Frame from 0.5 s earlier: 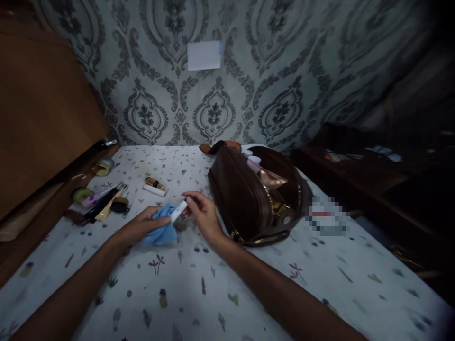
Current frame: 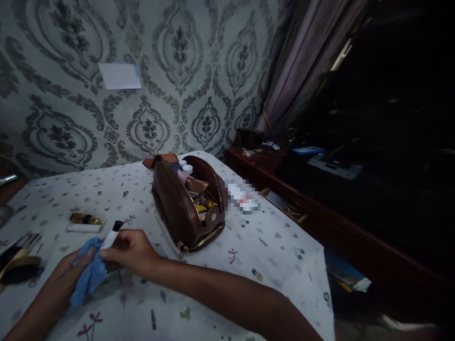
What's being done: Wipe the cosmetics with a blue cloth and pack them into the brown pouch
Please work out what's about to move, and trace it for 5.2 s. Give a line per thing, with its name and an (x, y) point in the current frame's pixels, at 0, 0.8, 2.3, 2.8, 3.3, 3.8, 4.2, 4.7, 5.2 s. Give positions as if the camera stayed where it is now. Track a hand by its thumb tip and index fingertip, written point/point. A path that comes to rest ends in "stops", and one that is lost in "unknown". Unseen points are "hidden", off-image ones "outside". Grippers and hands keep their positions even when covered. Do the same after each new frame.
blue cloth: (89, 272) (120, 279) (180, 218) (179, 220) (179, 220) (179, 220) (181, 220) (146, 235) (84, 229)
small white bottle with black cap: (111, 237) (140, 250) (212, 152) (204, 166) (203, 173) stops
left hand: (105, 244)/(106, 251) (128, 261)/(130, 256) (176, 224)/(196, 208) (171, 226)/(194, 208) (171, 225)/(194, 208) (171, 228)/(194, 208) (172, 228)/(196, 207) (132, 243)/(149, 223) (76, 243)/(94, 223)
right hand: (93, 257)/(104, 246) (129, 267)/(142, 265) (210, 154)/(210, 130) (203, 165)/(197, 156) (204, 163)/(196, 164) (205, 163)/(198, 159) (209, 164)/(203, 159) (214, 172)/(209, 166) (163, 240)/(140, 240)

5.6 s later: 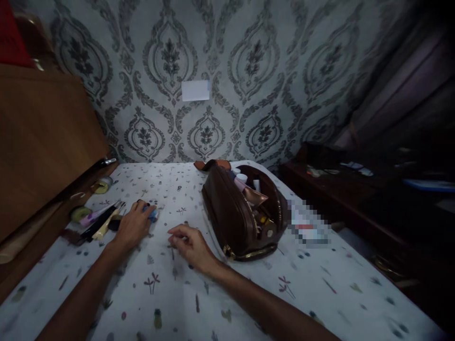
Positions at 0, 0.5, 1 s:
blue cloth: (151, 214) (156, 216) (175, 230)
left hand: (146, 217)/(155, 208) (156, 218)/(157, 213) (177, 229)/(176, 229)
right hand: (171, 239)/(166, 236) (177, 241)/(172, 234) (179, 232)/(180, 228)

